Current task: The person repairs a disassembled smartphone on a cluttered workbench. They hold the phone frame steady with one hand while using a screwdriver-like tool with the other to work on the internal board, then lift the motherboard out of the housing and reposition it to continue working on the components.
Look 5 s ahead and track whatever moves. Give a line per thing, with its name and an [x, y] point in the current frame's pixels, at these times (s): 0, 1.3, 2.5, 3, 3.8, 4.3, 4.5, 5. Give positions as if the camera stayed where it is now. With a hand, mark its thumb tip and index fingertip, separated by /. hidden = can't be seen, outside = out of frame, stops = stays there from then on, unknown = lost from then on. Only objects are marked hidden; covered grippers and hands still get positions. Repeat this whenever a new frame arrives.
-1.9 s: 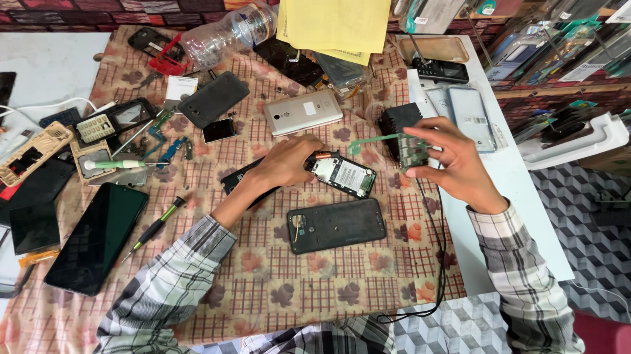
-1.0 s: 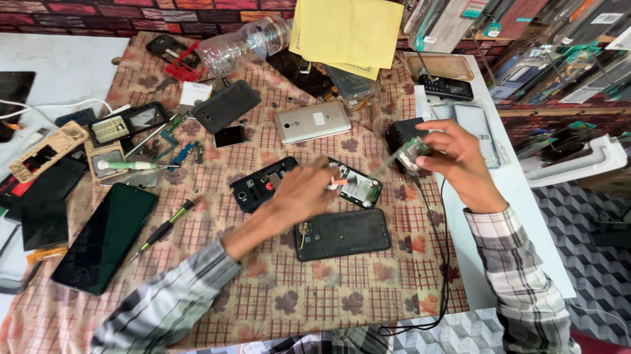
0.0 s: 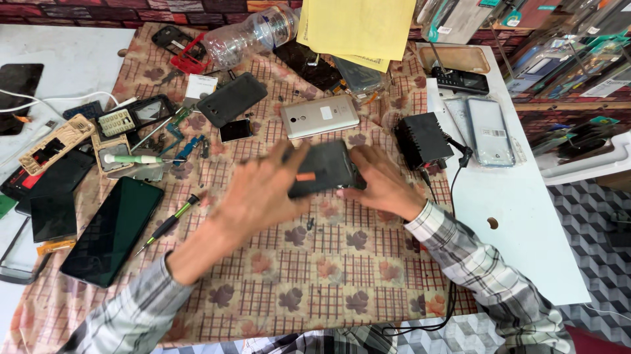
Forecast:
green phone motherboard: hidden [363, 216] [365, 224] [362, 223] [358, 222] [346, 230] [346, 228] [345, 222]
dusty black phone back cover: [321, 169] [357, 172] [363, 158] stops
copper and black screwdriver: [305, 177] [356, 175] hidden [325, 217] [324, 214] stops
left hand: [300, 200]/[299, 141] [352, 193]/[356, 155] [350, 219]/[345, 186] [322, 243]/[327, 200] [326, 244]/[328, 200] [319, 236]/[329, 198] stops
right hand: [332, 192]/[339, 146] [371, 241]/[360, 205] [389, 240]/[378, 222] [393, 237]/[381, 223] [398, 243]/[372, 231] [379, 251]/[360, 238] [380, 250]/[360, 237] [370, 248]/[359, 234]

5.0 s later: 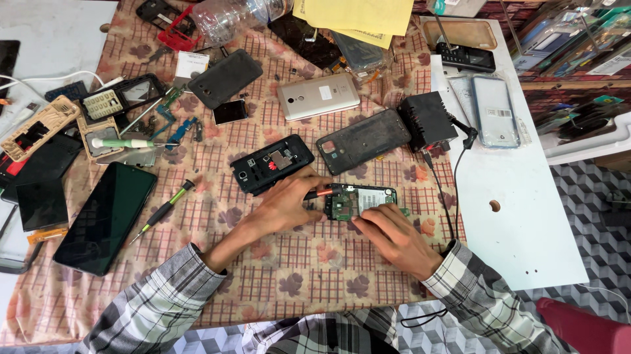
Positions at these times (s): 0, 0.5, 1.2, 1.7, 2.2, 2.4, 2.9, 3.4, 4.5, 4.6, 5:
left hand: [320, 221]/[329, 182] [321, 221]/[329, 181] [327, 229]/[333, 181] [327, 229]/[331, 185] [326, 229]/[329, 186] [325, 228]/[329, 184] [316, 193]/[329, 185] [319, 194]/[329, 187] [330, 227]/[333, 186] stops

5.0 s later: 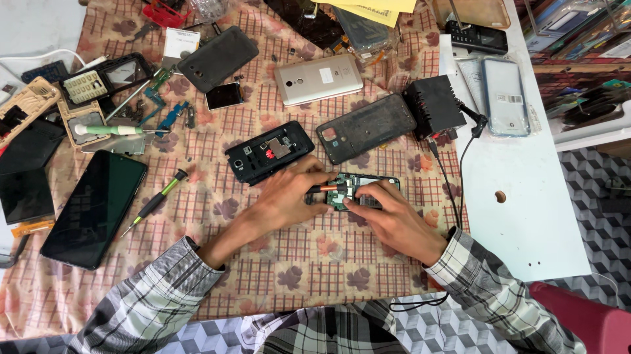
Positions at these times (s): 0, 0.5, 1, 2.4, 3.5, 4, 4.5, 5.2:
copper and black screwdriver: [325, 188] [324, 188] [319, 183] [314, 179] [271, 143] [282, 159] [281, 155] [280, 140]
left hand: [326, 215]/[332, 176] [323, 215]/[330, 171] [324, 203]/[328, 168] [334, 194]/[323, 181] [273, 176]/[272, 128] [278, 165]/[278, 147] [279, 164]/[275, 146] [255, 142]/[268, 133]
right hand: [367, 219]/[346, 205] [360, 217]/[350, 208] [366, 219]/[346, 203] [404, 191]/[396, 184] [386, 187]/[386, 178] [386, 188]/[385, 180] [385, 190]/[384, 182] [380, 189]/[380, 180]

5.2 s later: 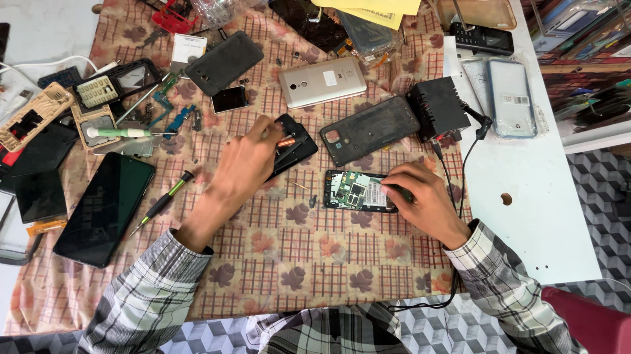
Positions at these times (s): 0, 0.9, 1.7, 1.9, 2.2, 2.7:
copper and black screwdriver: [285, 143] [336, 191] stops
left hand: [261, 145]/[273, 135] [335, 197]/[339, 172] [339, 209]/[340, 171] stops
right hand: [385, 191]/[385, 182] [370, 193]/[365, 183] [363, 202]/[364, 189] [362, 201]/[362, 190] [364, 198]/[363, 189] [362, 199]/[369, 195]

